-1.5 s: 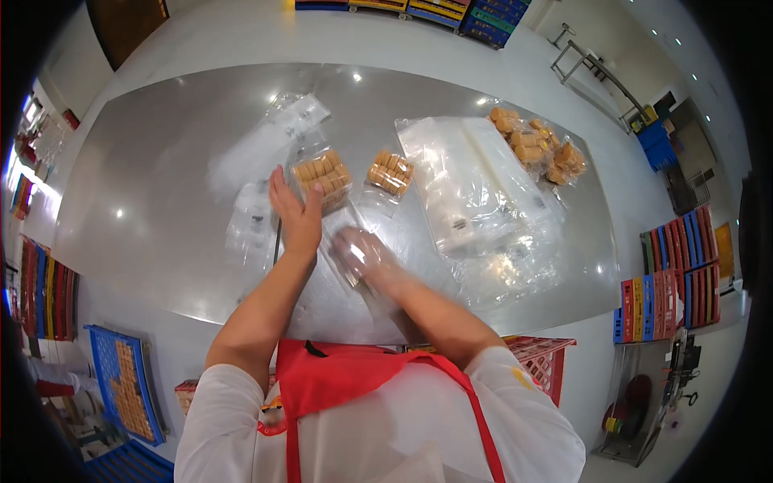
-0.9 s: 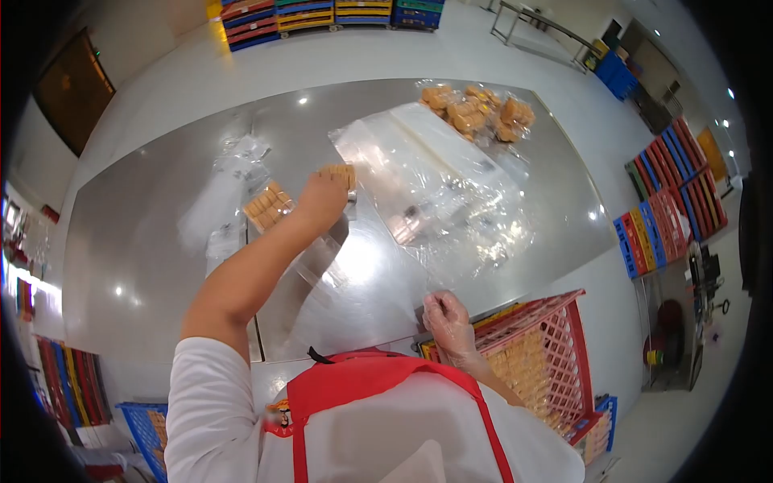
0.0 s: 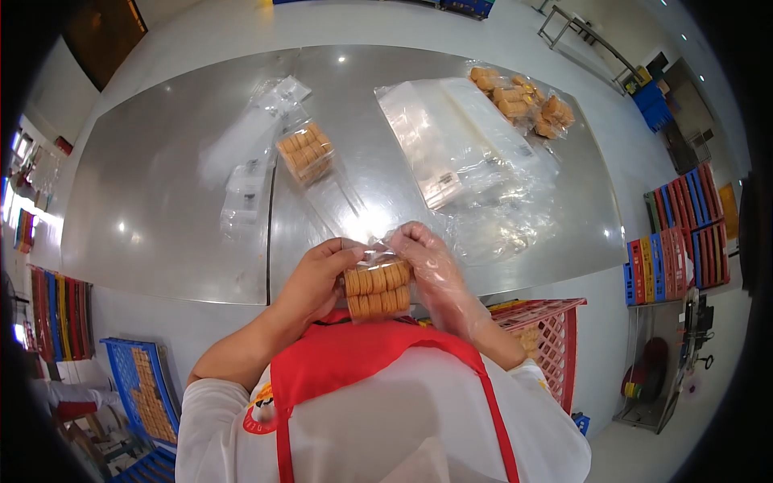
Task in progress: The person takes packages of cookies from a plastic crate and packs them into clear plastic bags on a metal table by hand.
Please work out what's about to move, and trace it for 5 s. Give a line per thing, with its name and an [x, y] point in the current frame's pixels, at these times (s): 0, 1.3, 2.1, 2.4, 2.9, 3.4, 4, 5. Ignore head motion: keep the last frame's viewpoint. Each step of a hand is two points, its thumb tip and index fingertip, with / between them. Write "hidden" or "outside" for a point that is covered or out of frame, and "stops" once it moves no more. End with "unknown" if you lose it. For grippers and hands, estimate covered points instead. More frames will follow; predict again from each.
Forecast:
long clear plastic bag with cookies: [316, 173] [316, 173] [316, 173] [314, 165] [315, 164] [331, 197] [348, 207] [369, 167]
small wrapped cookie pack: [377, 290] [385, 302] [428, 266] [429, 270] [438, 218] [389, 203] [361, 210] [368, 182]
left hand: [357, 251]/[364, 252] [364, 290]/[378, 278] [380, 255]/[377, 247] [351, 239]/[349, 230] [364, 209]/[387, 190] [410, 250]/[417, 221] [415, 272]/[427, 243] [299, 228]/[299, 219]
right hand: [394, 237]/[391, 240] [411, 283]/[391, 279] [439, 260]/[427, 235] [440, 271]/[427, 247] [435, 233]/[452, 184] [403, 219]/[400, 201] [366, 227]/[364, 204] [383, 252]/[377, 233]

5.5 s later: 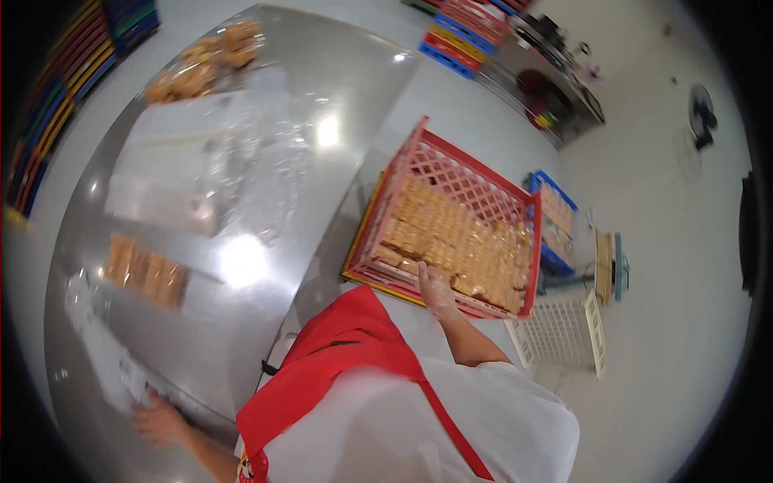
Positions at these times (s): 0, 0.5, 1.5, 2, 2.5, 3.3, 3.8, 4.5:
small wrapped cookie pack: hidden hidden [509, 228] [509, 228] [514, 198] [305, 301] [212, 290] [208, 295]
small wrapped cookie pack: hidden hidden [526, 222] [533, 217] [550, 184] [331, 255] [218, 278] hidden
left hand: [149, 395]/[134, 410] [334, 225]/[317, 198] [343, 203]/[333, 179] [516, 209]/[514, 200] [542, 159]/[537, 168] [311, 363]/[259, 254] [212, 312]/[211, 307] [152, 372]/[197, 323]
right hand: [422, 264]/[422, 273] [512, 253]/[511, 258] [534, 221]/[536, 224] [538, 219]/[536, 219] [548, 204]/[551, 201] [368, 303]/[368, 305] [233, 250]/[229, 244] [160, 289]/[131, 246]

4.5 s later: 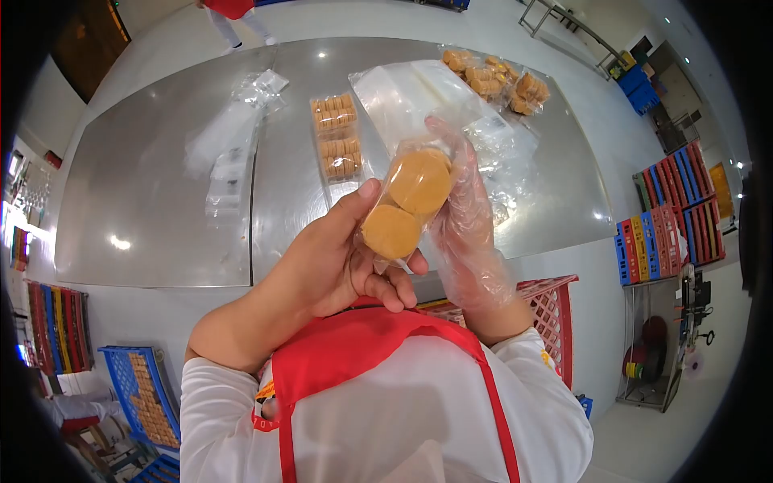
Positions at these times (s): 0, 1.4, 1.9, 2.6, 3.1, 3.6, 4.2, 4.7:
small wrapped cookie pack: [406, 203] [366, 265] [368, 287] [364, 301] [367, 294] [382, 240] [426, 234] [385, 239]
left hand: [352, 177]/[416, 203] [339, 235]/[340, 237] [340, 252]/[339, 258] [335, 274]/[349, 273] [367, 321]/[345, 273] [368, 229]/[376, 235] [347, 225]/[354, 216] [309, 206]/[338, 188]
right hand: [469, 164]/[434, 122] [378, 234]/[383, 231] [367, 239]/[361, 246] [371, 267]/[362, 270] [373, 285]/[368, 279] [439, 212]/[395, 184] [444, 221]/[436, 196] [366, 250]/[406, 213]

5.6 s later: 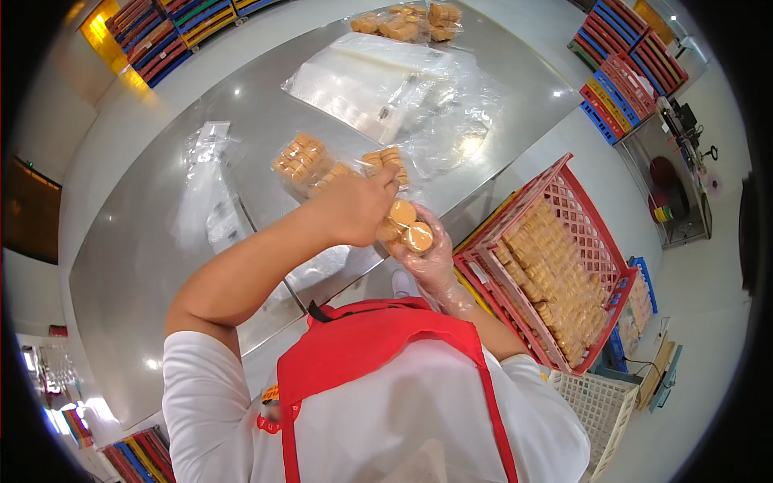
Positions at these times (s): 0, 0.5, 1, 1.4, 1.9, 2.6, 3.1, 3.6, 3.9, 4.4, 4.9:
long clear plastic bag with cookies: [314, 171] [323, 183] [326, 191] [320, 191] [308, 194] [278, 183] [296, 194] [265, 183] [246, 176] [262, 206] [262, 199]
small wrapped cookie pack: [333, 180] [340, 194] [329, 195] [322, 196] hidden hidden hidden hidden hidden hidden hidden
small wrapped cookie pack: [405, 227] [403, 218] [360, 199] [352, 201] [327, 199] hidden hidden hidden hidden hidden hidden
left hand: [363, 220]/[386, 185] [384, 237]/[398, 204] [396, 238]/[403, 213] [395, 236]/[404, 206] [397, 232]/[387, 204] [225, 135]/[248, 129] [234, 166]/[252, 155] [282, 183]/[286, 128] [289, 204]/[298, 146] [227, 132]/[248, 125] [207, 183]/[215, 154]
right hand: [392, 248]/[407, 205] [400, 213]/[387, 201] [381, 201]/[375, 189] [388, 201]/[377, 195] [367, 196]/[363, 188] [273, 168]/[290, 154] [260, 156]/[275, 164] [271, 191]/[278, 199] [259, 190]/[267, 194] [252, 192]/[273, 186] [226, 164]/[226, 171]

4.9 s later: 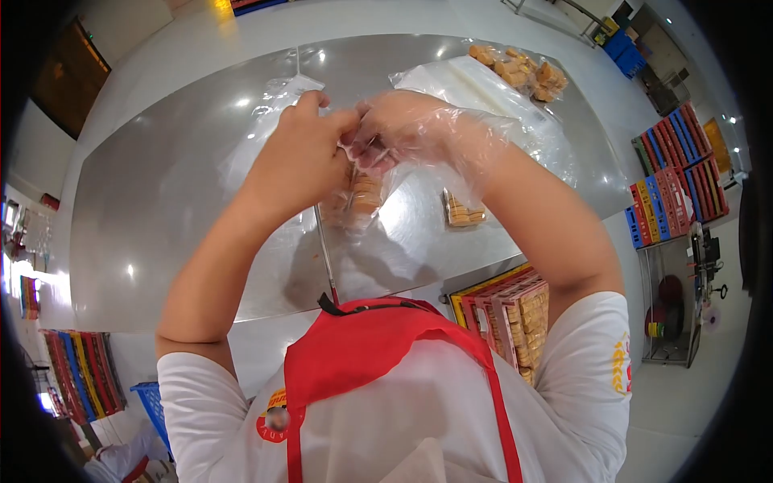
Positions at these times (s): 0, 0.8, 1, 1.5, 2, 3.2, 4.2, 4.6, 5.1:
long clear plastic bag with cookies: [365, 187] [353, 181] [357, 184] [386, 242] [380, 456] [357, 470] [348, 463] [343, 477] hidden
left hand: [327, 147]/[345, 122] [411, 274]/[423, 243] [409, 261]/[415, 250] [348, 267]/[359, 192] [402, 463]/[358, 463] [362, 465]/[355, 469] [345, 455]/[348, 456] [346, 475]/[346, 481] unknown
right hand: [354, 138]/[352, 145] [381, 207]/[397, 191] [388, 207]/[403, 198] [449, 281]/[434, 243] [359, 375]/[341, 368] [375, 400]/[379, 390] [382, 396]/[387, 390] [395, 390]/[399, 385] [457, 359]/[454, 357]

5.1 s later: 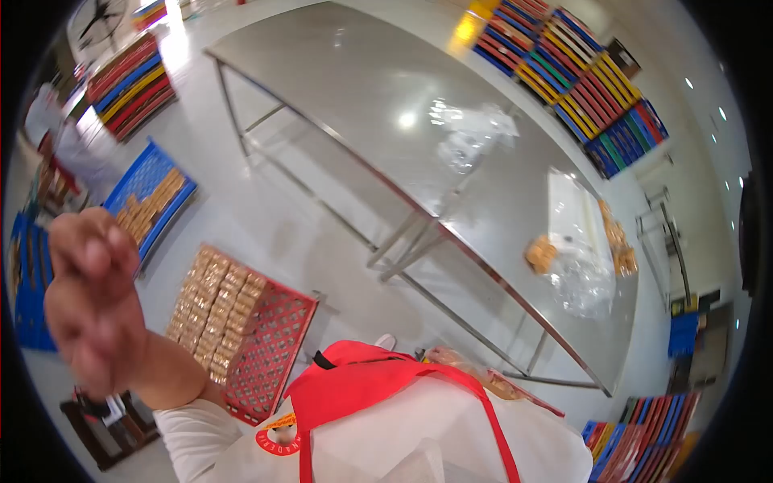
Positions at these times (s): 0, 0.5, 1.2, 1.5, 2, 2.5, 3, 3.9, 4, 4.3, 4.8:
small wrapped cookie pack: [540, 254] [540, 254] [540, 254] [544, 258] [535, 241] [511, 244] [506, 254] [494, 257] [493, 257] [490, 259] [497, 254]
left hand: [102, 341]/[113, 330] [676, 210]/[661, 212] [537, 105]/[572, 101] [550, 252]/[570, 238] [550, 232]/[556, 207] [532, 217]/[532, 217] [532, 223]/[529, 221] [515, 222]/[517, 226] [512, 223]/[516, 226] [513, 224]/[514, 231] [522, 237]/[513, 228]
right hand: [431, 363]/[429, 360] [483, 357]/[479, 357] [538, 333]/[542, 339] [566, 268]/[561, 271] [576, 230]/[575, 232] [548, 232]/[546, 234] [547, 234]/[543, 237] [533, 232]/[530, 231] [535, 230]/[530, 228] [527, 236]/[519, 236] [526, 234]/[517, 237]

